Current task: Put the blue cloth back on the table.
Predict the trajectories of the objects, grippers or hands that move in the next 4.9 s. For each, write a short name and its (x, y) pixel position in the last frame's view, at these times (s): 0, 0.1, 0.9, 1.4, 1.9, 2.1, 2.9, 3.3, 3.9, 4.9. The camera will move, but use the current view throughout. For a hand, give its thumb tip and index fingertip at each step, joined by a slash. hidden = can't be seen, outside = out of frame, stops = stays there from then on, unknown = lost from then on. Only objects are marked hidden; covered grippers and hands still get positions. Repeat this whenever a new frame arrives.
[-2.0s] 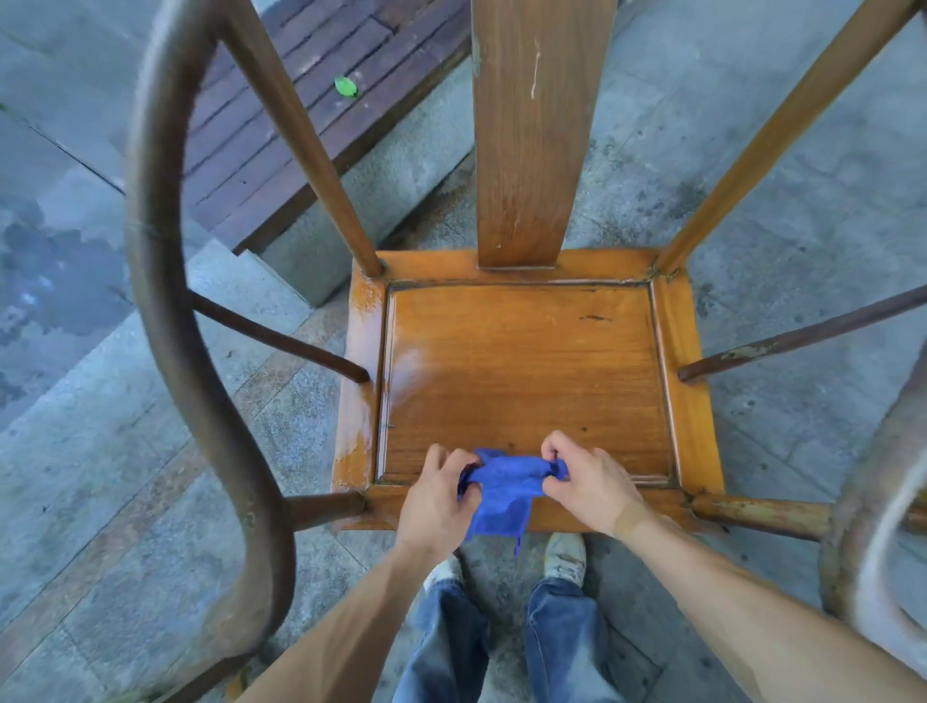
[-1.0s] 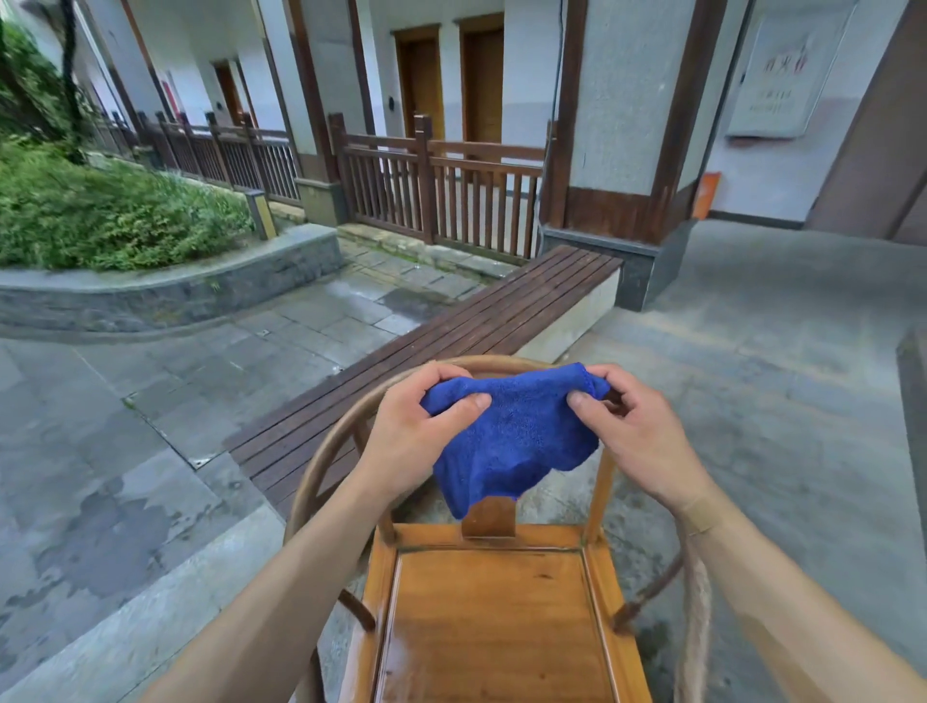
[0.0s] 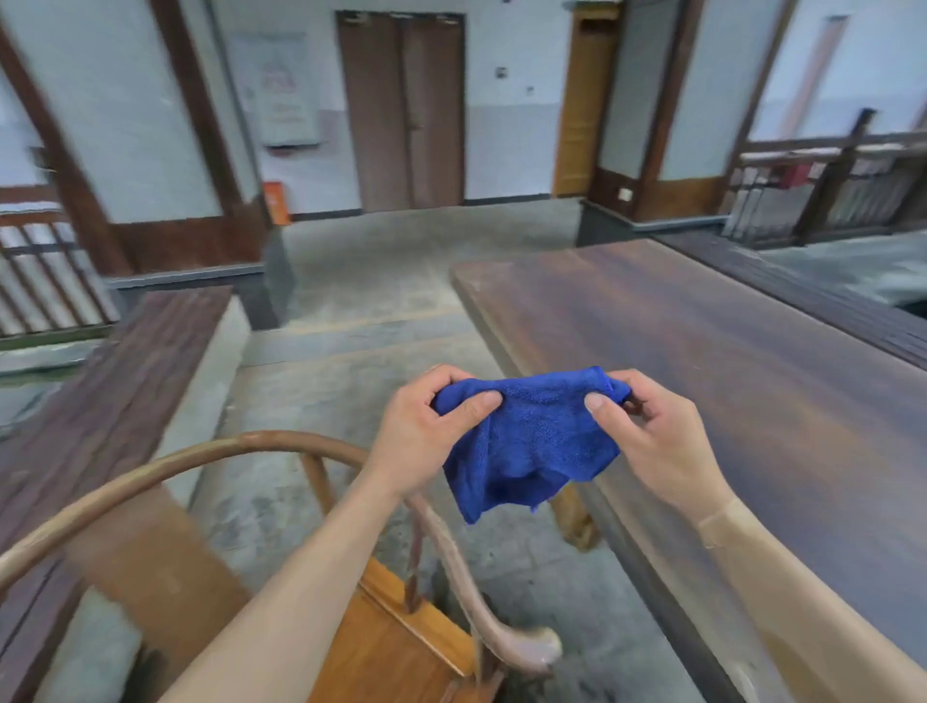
blue cloth: (532, 433) (611, 456) hidden hidden hidden hidden hidden hidden hidden hidden
left hand: (504, 399)/(490, 405) (576, 414)/(560, 417) unknown
right hand: (597, 400)/(595, 402) (685, 431)/(678, 430) unknown

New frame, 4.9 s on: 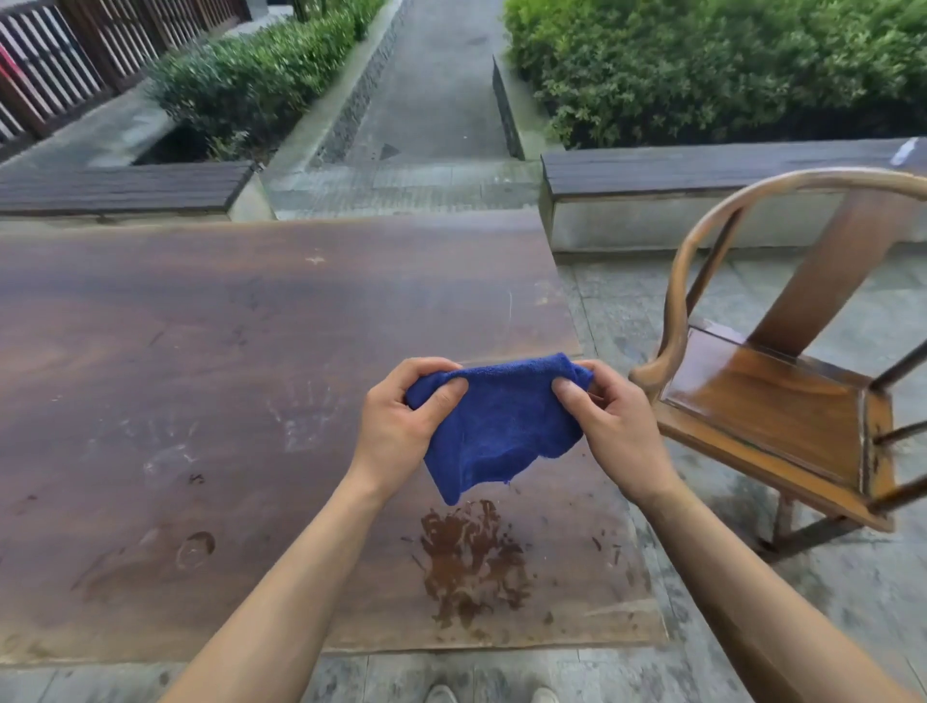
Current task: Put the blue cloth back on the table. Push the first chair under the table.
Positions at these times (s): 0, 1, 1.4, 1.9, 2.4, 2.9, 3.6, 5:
blue cloth: (498, 419) (499, 560) stops
left hand: (460, 383)/(459, 376) (461, 522)/(460, 505) (451, 478)/(449, 461) (449, 419)/(445, 376) (493, 424)/(484, 371) (760, 520)/(746, 455) outside outside
right hand: (558, 382)/(550, 382) (533, 512)/(539, 504) (540, 468)/(545, 453) (596, 408)/(601, 383) (671, 449)/(683, 420) outside outside outside

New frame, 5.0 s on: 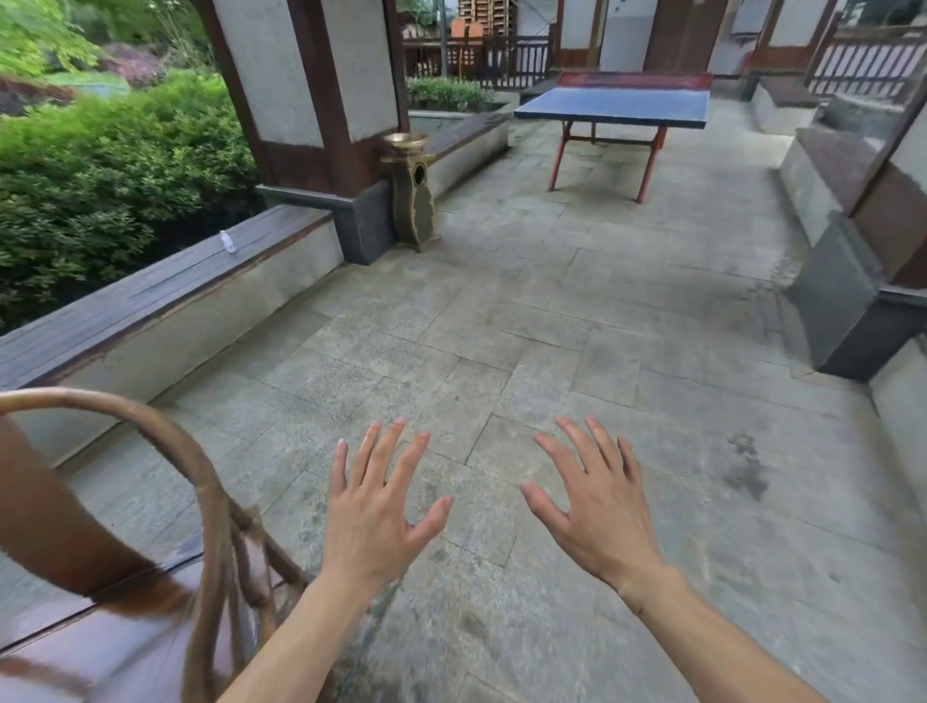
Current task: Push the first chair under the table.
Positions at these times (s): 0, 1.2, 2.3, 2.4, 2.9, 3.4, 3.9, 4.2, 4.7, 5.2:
left hand: (442, 494)/(420, 436) (298, 278)/(274, 274) (133, 266)/(86, 268) (100, 271)/(48, 273) (1, 322)/outside (22, 317)/outside (70, 318)/(62, 330) (95, 379)/(86, 395) (174, 519)/(172, 534) (188, 549)/(205, 552)
right hand: (531, 480)/(541, 440) (329, 259)/(329, 251) (141, 253)/(114, 245) (108, 255)/(77, 248) outside outside outside (12, 382)/outside (96, 539)/(76, 558) (77, 594)/(73, 608)

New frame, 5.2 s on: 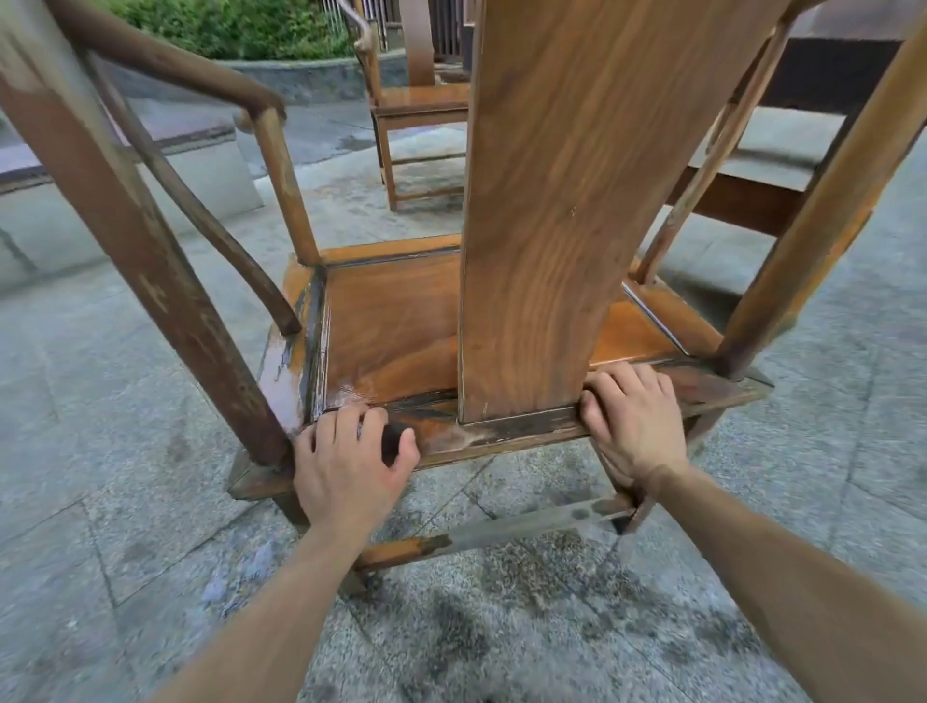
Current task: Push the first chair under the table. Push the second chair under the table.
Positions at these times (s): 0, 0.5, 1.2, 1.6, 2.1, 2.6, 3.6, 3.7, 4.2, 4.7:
wooden round-back armchair: (485, 319) (491, 322) (497, 314) (513, 295) (544, 293) (570, 265) (576, 306) stops
left hand: (399, 429)/(373, 427) (394, 421)/(369, 399) (375, 405)/(370, 384) (367, 338)/(375, 323) (374, 284)/(388, 275) (380, 237)/(393, 234) (294, 124)/(316, 124) (235, 38)/(269, 51) outside outside
right hand: (589, 394)/(591, 389) (592, 375)/(591, 362) (578, 362)/(579, 356) (551, 335)/(553, 337) (522, 307)/(529, 314) (487, 279)/(500, 282) (357, 137)/(390, 154) (301, 48)/(342, 84) outside outside

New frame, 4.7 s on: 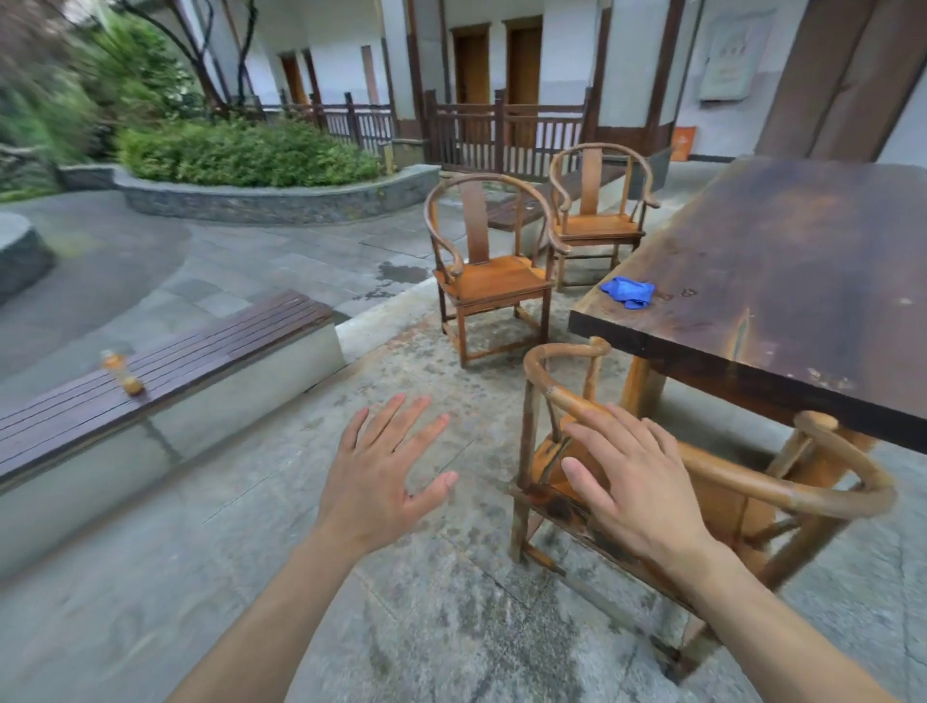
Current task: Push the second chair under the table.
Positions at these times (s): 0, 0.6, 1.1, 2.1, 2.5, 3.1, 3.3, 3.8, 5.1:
left hand: (443, 466)/(437, 418) (280, 394)/(274, 365) (260, 319)/(260, 303) (310, 223)/(310, 220) (324, 201)/(326, 199) (356, 174)/(356, 174) (359, 172)/(358, 171) (372, 159)/(373, 159) (484, 144)/(495, 147)
right hand: (564, 456)/(563, 432) (362, 373)/(373, 358) (317, 306)/(330, 299) (339, 221)/(345, 218) (346, 202)/(352, 201) (379, 176)/(385, 176) (383, 173)/(388, 174) (392, 161)/(398, 163) (487, 149)/(495, 151)

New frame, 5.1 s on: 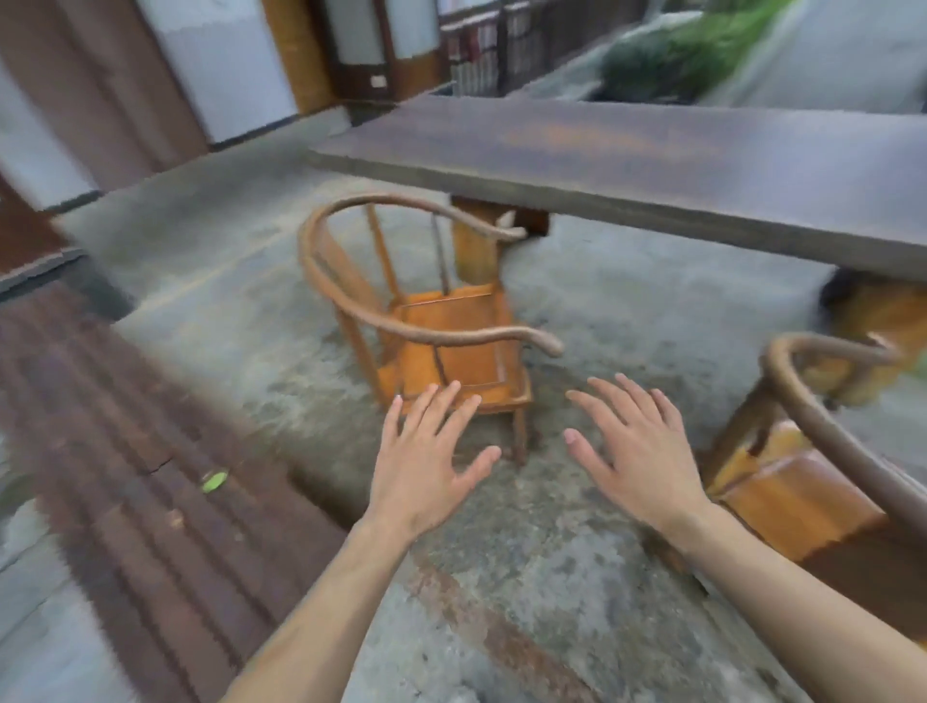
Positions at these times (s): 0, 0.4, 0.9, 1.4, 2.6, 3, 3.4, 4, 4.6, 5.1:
wooden round-back armchair: (826, 500) (826, 500) (826, 500) (826, 500) (875, 580) (873, 579) (901, 545) (895, 476) (892, 463) (892, 463)
left hand: (491, 443)/(473, 401) (731, 465)/(743, 416) (885, 612)/(914, 546) (813, 608)/(820, 571) (762, 595)/(760, 548) (764, 593)/(761, 547) (806, 578)/(792, 527) (836, 530)/(801, 488) (851, 534)/(815, 493) (870, 490)/(838, 461)
right hand: (570, 432)/(576, 401) (846, 546)/(884, 523) outside outside (868, 686)/(892, 692) (876, 685)/(895, 686) outside outside outside outside

